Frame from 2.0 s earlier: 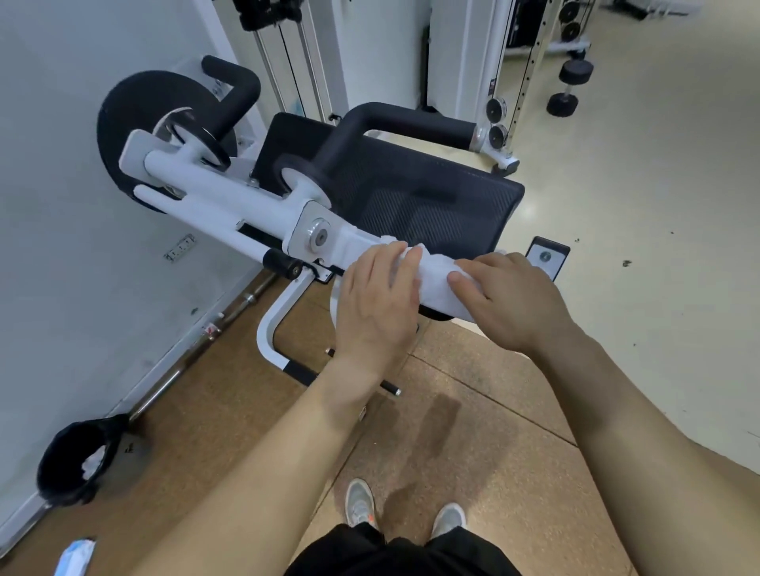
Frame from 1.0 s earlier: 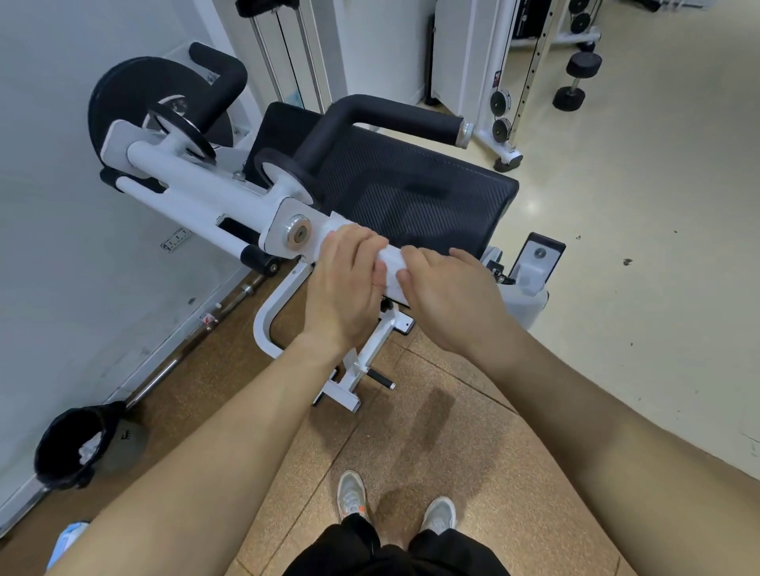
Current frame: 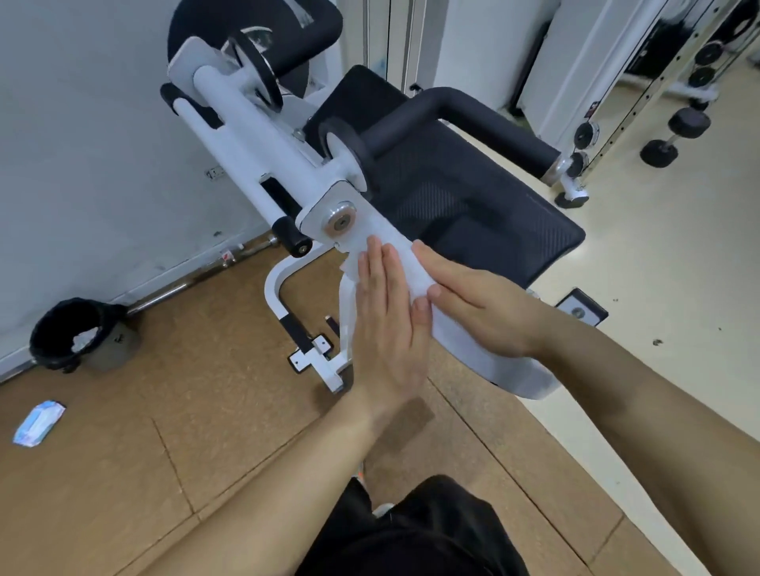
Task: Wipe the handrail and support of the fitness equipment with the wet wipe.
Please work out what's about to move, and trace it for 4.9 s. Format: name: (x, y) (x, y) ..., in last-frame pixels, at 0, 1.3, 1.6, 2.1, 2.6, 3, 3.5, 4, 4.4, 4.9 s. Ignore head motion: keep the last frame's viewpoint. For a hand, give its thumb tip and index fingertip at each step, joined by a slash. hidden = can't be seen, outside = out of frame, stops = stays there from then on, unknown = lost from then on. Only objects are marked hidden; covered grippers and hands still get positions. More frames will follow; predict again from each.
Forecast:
white wet wipe: (406, 261) (438, 283) (496, 341) (489, 334) (405, 257) (499, 336) (528, 356) (560, 371) (559, 359) (572, 339)
left hand: (420, 292)/(383, 249) (462, 305)/(404, 272) (512, 358)/(455, 327) (504, 347)/(450, 316) (419, 276)/(376, 250) (522, 355)/(471, 337) (563, 364)/(491, 364) (571, 374)/(539, 396) (565, 360)/(558, 388) (589, 362)/(567, 327)
right hand: (432, 288)/(414, 246) (464, 297)/(432, 257) (526, 352)/(492, 311) (508, 328)/(495, 318) (429, 266)/(403, 232) (520, 346)/(487, 305) (545, 356)/(503, 324) (567, 359)/(543, 345) (572, 355)/(547, 340) (584, 364)/(559, 327)

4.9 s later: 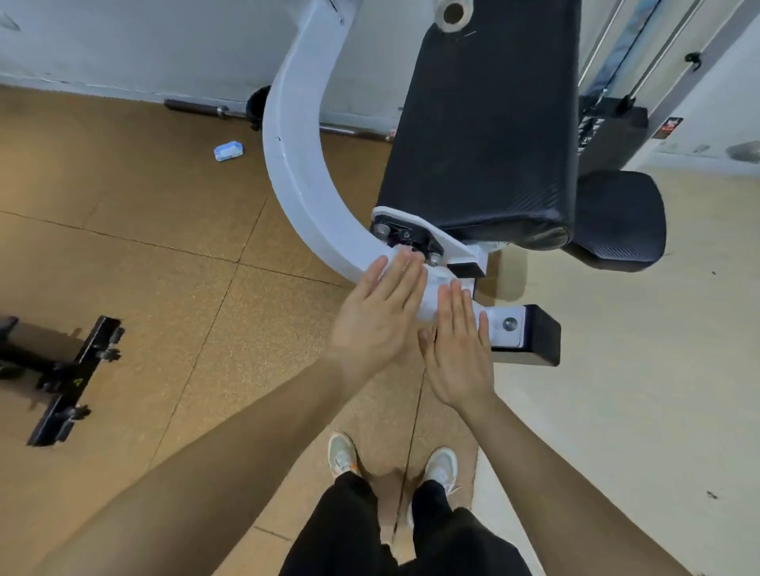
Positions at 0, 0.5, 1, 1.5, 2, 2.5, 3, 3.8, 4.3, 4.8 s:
white wet wipe: (431, 289) (449, 300) (486, 316) (507, 319) (507, 322) (518, 323) (514, 325) (456, 361) (454, 354) (451, 348)
left hand: (407, 303)/(421, 259) (437, 310)/(448, 273) (467, 327)/(484, 303) (522, 372)/(499, 327) (527, 378)/(504, 335) (515, 388)/(504, 344) (504, 382)/(499, 341) (438, 366)/(446, 362) (449, 375)/(445, 341) (448, 360)/(443, 335)
right hand: (428, 327)/(450, 287) (435, 328)/(460, 291) (500, 359)/(494, 339) (534, 343)/(524, 327) (544, 349)/(521, 316) (544, 369)/(521, 326) (527, 372)/(513, 333) (485, 366)/(466, 357) (468, 368)/(464, 345) (461, 354)/(462, 339)

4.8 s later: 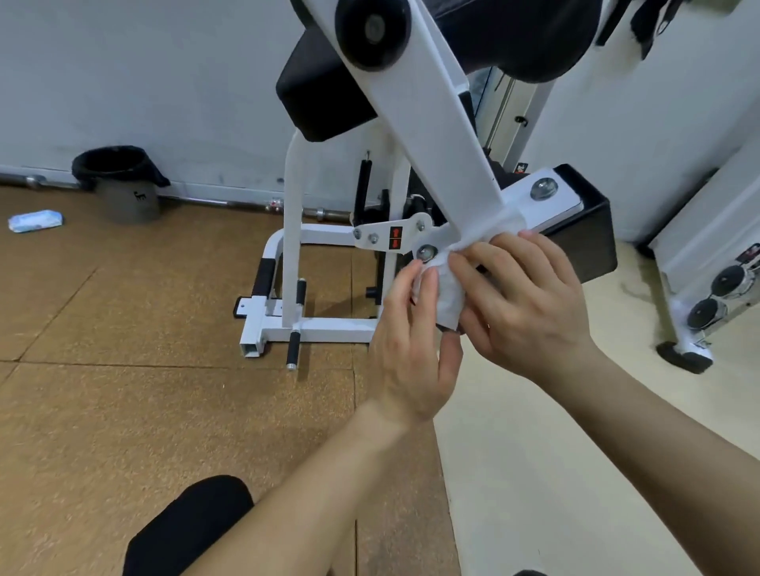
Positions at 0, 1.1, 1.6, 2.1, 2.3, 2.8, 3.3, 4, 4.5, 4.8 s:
white wet wipe: (445, 285) (425, 222) (432, 229) (433, 242) (464, 240) (441, 253) (446, 242) (479, 239) (460, 145) (453, 185)
left hand: (439, 321)/(423, 273) (397, 251)/(425, 243) (410, 240)/(437, 222) (413, 254)/(417, 244) (426, 277)/(440, 258) (425, 317)/(433, 275) (423, 256)/(446, 246) (451, 262)/(454, 258) (422, 238)/(423, 179) (430, 271)/(438, 204)
right hand: (471, 277)/(467, 248) (413, 275)/(432, 239) (414, 292)/(434, 245) (454, 307)/(461, 251) (480, 305)/(483, 250) (449, 304)/(462, 258) (454, 307)/(462, 253) (485, 307)/(496, 244) (435, 238)/(460, 150) (465, 269)/(469, 187)

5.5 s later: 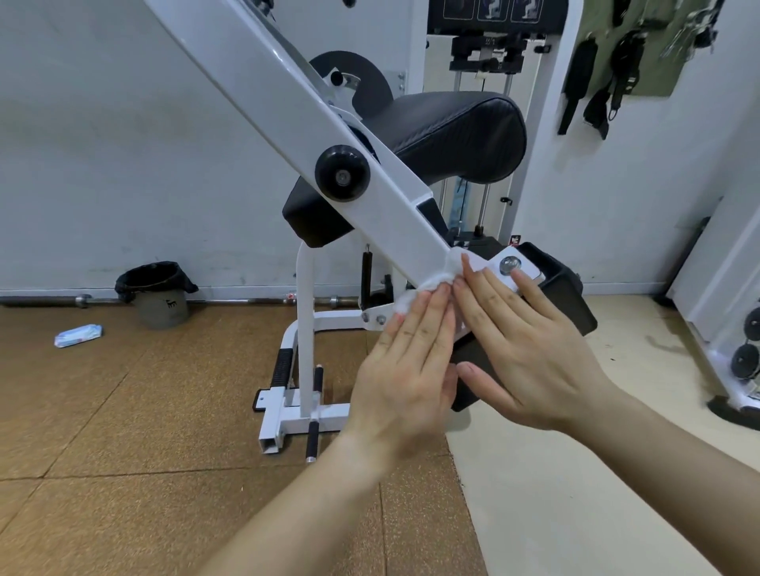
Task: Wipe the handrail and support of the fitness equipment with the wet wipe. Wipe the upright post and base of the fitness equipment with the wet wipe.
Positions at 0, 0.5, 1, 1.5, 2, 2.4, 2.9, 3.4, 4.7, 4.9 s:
white wet wipe: (439, 278) (452, 288) (379, 187) (458, 285) (396, 207) (463, 306) (454, 326) (442, 27) outside outside
left hand: (448, 353)/(441, 296) (456, 366)/(456, 309) (393, 276)/(367, 220) (448, 369)/(458, 319) (406, 303)/(401, 254) (445, 355)/(462, 333) (423, 355)/(430, 320) outside outside outside
right hand: (455, 350)/(461, 275) (478, 356)/(477, 286) (392, 279)/(386, 199) (484, 331)/(472, 289) (417, 253)/(404, 210) (488, 304)/(484, 301) (505, 333)/(489, 310) (505, 24)/(570, 55) outside outside

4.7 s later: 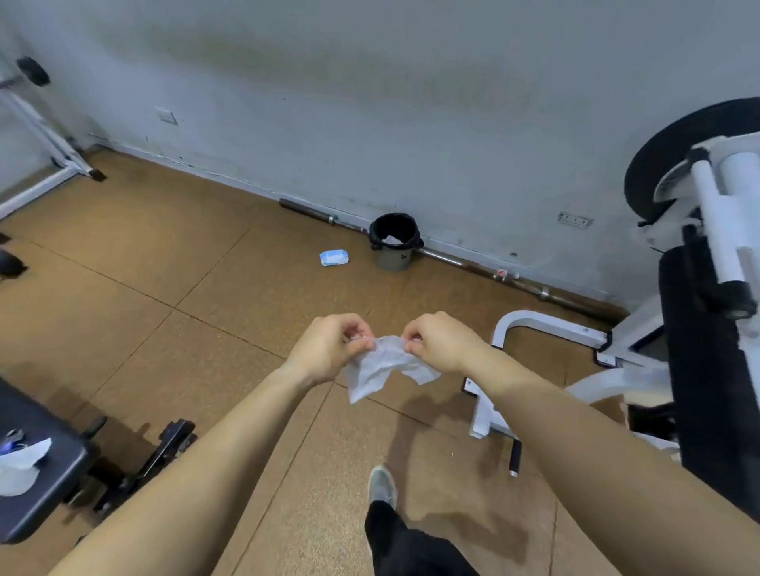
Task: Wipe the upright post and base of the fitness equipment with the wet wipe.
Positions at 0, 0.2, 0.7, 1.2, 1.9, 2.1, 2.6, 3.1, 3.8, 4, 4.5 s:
white wet wipe: (384, 363) (377, 279) (439, 174) (536, 106) outside outside outside outside outside outside outside
left hand: (371, 344)/(368, 345) (364, 262)/(361, 266) (425, 151)/(422, 156) (529, 87)/(530, 87) (747, 8)/(749, 6) outside outside outside outside outside outside
right hand: (407, 343)/(405, 350) (399, 270)/(400, 277) (458, 173)/(460, 181) (565, 104)/(562, 108) outside outside outside outside outside outside outside

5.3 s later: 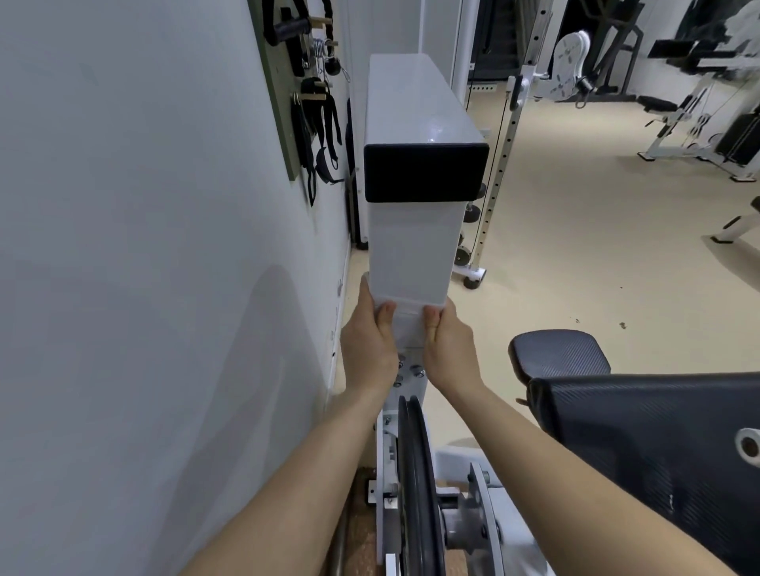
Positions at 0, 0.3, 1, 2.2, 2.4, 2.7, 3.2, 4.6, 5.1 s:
white wet wipe: (407, 321) (414, 277) (412, 304) (405, 375) (391, 391) (374, 385) (374, 378) (372, 393) (371, 401)
left hand: (383, 296)/(368, 272) (390, 263)/(367, 237) (389, 286)/(383, 272) (382, 373)/(381, 362) (374, 381)/(374, 374) (369, 381)/(383, 372) (375, 389)/(380, 372) (361, 391)/(382, 382) (360, 397)/(382, 387)
right hand: (433, 300)/(426, 293) (441, 259)/(432, 271) (435, 281)/(428, 288) (430, 357)/(433, 356) (404, 372)/(406, 372) (376, 372)/(372, 373) (388, 390)/(371, 362) (367, 396)/(371, 384) (361, 398)/(368, 392)

